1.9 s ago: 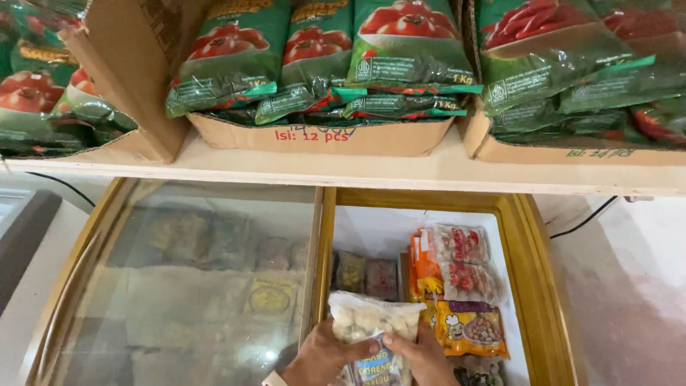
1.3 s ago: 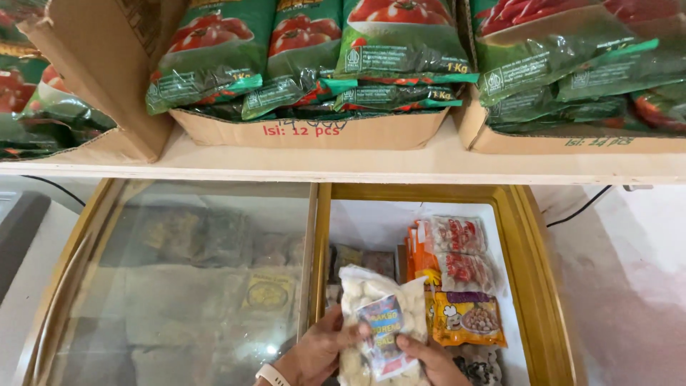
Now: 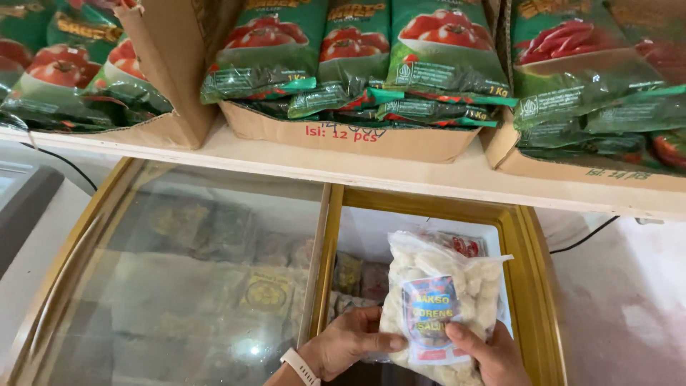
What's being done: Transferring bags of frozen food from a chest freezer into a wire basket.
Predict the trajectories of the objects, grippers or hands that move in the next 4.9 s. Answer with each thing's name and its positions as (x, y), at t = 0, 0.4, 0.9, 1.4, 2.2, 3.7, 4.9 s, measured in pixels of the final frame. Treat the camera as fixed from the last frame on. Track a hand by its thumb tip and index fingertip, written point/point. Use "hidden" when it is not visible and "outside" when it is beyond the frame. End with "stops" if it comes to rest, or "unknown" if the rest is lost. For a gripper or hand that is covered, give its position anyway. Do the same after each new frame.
clear bag of white meatballs with blue label: (439, 309) (437, 325) (417, 330) (376, 331) (411, 323) (386, 334) (378, 318)
left hand: (399, 342)/(410, 324) (398, 344)/(410, 308) (388, 348)/(405, 313) (380, 322)/(382, 292) (385, 323)/(388, 300) (358, 353)/(353, 340) (380, 382)/(358, 349)
right hand: (453, 328)/(449, 301) (455, 334)/(458, 282) (448, 333)/(442, 292) (399, 319)/(396, 298) (396, 330)/(388, 317) (401, 350)/(389, 346) (372, 340)/(378, 342)

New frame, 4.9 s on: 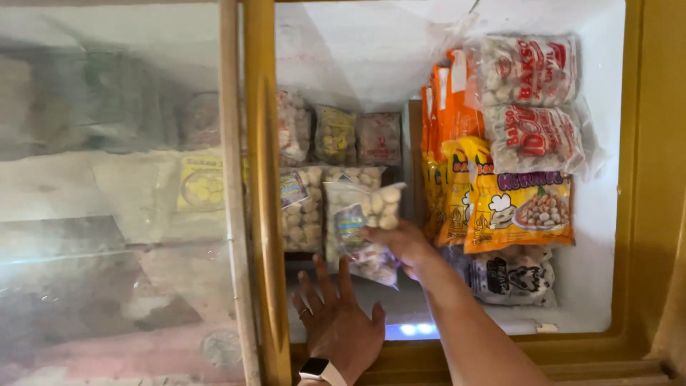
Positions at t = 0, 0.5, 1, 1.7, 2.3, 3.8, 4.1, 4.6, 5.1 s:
clear bag of white meatballs with blue label: (362, 227) (348, 193) (355, 193) (352, 192) (359, 194) (359, 194) (359, 194) hidden hidden
small pink cloth: hidden hidden hidden hidden hidden (441, 299) outside outside outside
left hand: (380, 309)/(341, 260) (384, 302)/(348, 255) (385, 298)/(351, 263) (384, 294)/(353, 275) (383, 293)/(353, 278) outside/(374, 368) outside outside outside
right hand: (364, 231)/(375, 227) (351, 200)/(350, 196) (367, 199)/(369, 193) (370, 192)/(371, 183) (369, 188)/(394, 185) (430, 305)/(427, 281) outside outside outside

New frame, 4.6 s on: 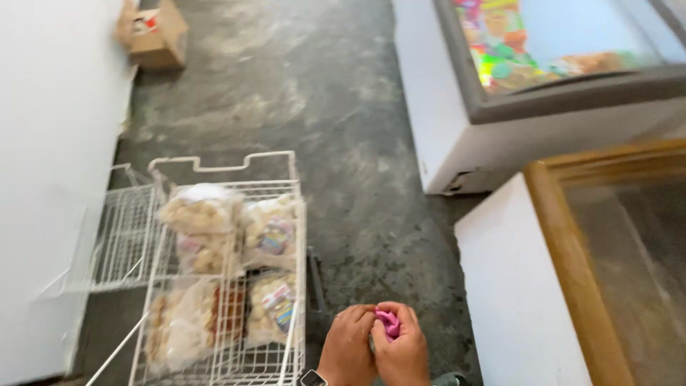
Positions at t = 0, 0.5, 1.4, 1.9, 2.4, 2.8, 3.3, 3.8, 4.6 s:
clear bag of white meatballs with blue label: (274, 308) (274, 308) (273, 286) (272, 290) (270, 289) (282, 295) (247, 287) (312, 283) (474, 307)
small pink cloth: (387, 323) (263, 281) (271, 284) (267, 284) (268, 288) (279, 298) (284, 313) (341, 342) hidden
left hand: (383, 343)/(383, 320) (264, 310)/(266, 304) (286, 300)/(261, 295) (293, 305)/(264, 305) (285, 303)/(257, 307) (289, 301)/(266, 302) (230, 283)/(237, 266) (290, 281)/(308, 266) (420, 273)/(438, 253)
right hand: (376, 320)/(381, 307) (260, 284)/(260, 271) (276, 308)/(266, 287) (271, 303)/(262, 287) (270, 298)/(265, 287) (278, 295)/(275, 286) (275, 272)/(269, 294) (320, 273)/(319, 295) (514, 326)/(500, 284)

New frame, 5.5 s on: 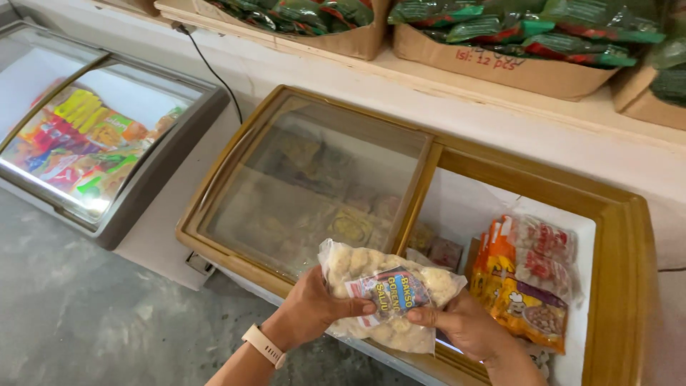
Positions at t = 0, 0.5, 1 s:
clear bag of white meatballs with blue label: (388, 296) (406, 296) (419, 305)
small pink cloth: hidden (467, 236) (435, 283)
left hand: (372, 309)/(372, 280) (394, 267)/(424, 275) (418, 263)/(443, 282)
right hand: (412, 313)/(402, 283) (435, 250)/(442, 230) (434, 305)/(429, 280)

